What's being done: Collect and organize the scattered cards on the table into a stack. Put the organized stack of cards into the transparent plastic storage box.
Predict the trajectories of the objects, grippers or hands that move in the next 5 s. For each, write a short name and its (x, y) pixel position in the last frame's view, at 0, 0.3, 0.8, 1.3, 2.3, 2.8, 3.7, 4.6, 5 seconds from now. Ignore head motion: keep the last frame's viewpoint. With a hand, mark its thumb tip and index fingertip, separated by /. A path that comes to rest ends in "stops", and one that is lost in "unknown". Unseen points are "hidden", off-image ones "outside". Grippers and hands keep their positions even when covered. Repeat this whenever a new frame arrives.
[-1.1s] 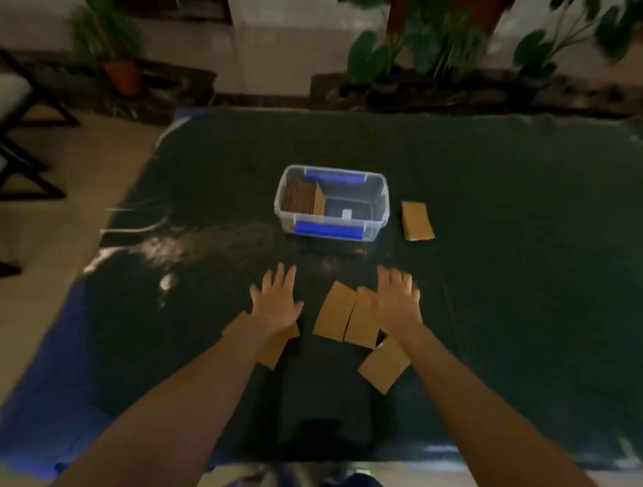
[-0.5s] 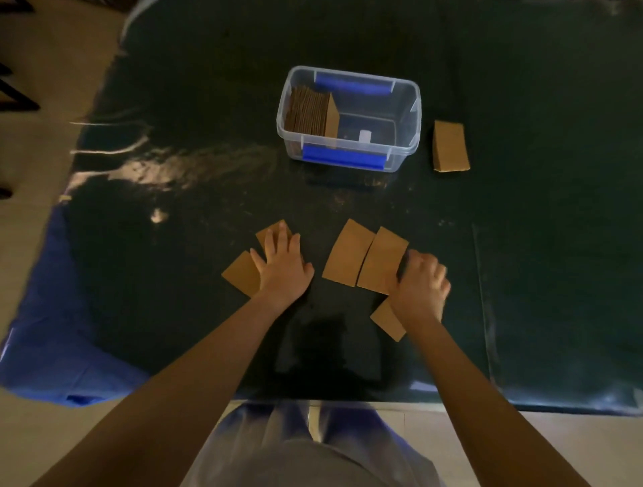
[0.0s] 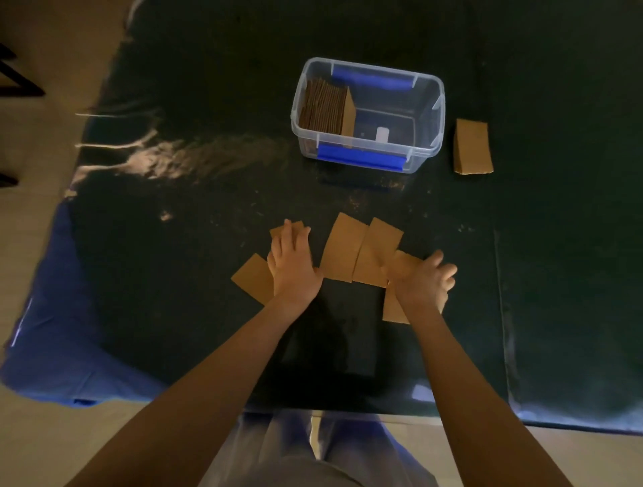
brown cardboard card: (259, 282) (259, 282) (259, 282) (259, 282) (335, 239) (346, 230) hidden hidden hidden
brown cardboard card: (292, 251) (296, 255) (331, 241) (325, 252) hidden hidden hidden hidden hidden
brown cardboard card: (377, 252) (377, 252) (372, 257) (367, 263) hidden hidden hidden hidden hidden
brown cardboard card: (404, 288) (405, 281) (372, 250) (374, 221) hidden hidden hidden hidden hidden
stack of brown cardboard cards: (472, 148) (472, 148) (472, 148) (472, 148) (472, 148) (472, 148) (493, 156) (378, 224) (377, 224)
left hand: (316, 268)/(302, 224) (296, 250)/(270, 207) (331, 232)/(317, 212) (329, 232)/(306, 212) (330, 206)/(339, 195) (354, 239)/(339, 227) (499, 156)/(482, 147) (374, 247)/(356, 190) (362, 241)/(359, 210)
right hand: (386, 270)/(436, 258) (406, 260)/(431, 255) (374, 234)/(402, 231) (379, 221)/(384, 231) (367, 235)/(371, 233) (366, 236)/(368, 226) (498, 158)/(495, 155) (390, 234)/(405, 193) (398, 236)/(401, 206)

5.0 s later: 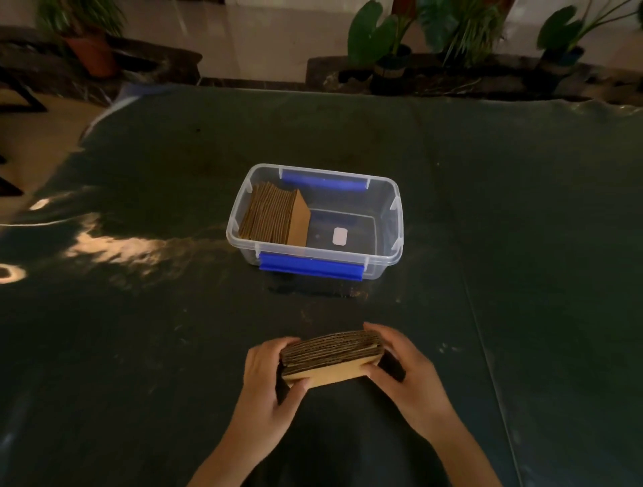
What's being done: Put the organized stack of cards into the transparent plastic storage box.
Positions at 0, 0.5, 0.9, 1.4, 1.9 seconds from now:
stack of brown cardboard cards: (332, 358) (339, 351) (363, 180) (367, 214) (378, 223)
left hand: (314, 382)/(306, 341) (323, 370)/(312, 333) (367, 204)/(351, 183) (388, 238)/(358, 219) (394, 237)/(362, 238)
right hand: (363, 370)/(360, 332) (371, 358)/(362, 331) (383, 181)/(370, 170) (365, 204)/(359, 201) (387, 202)/(366, 195)

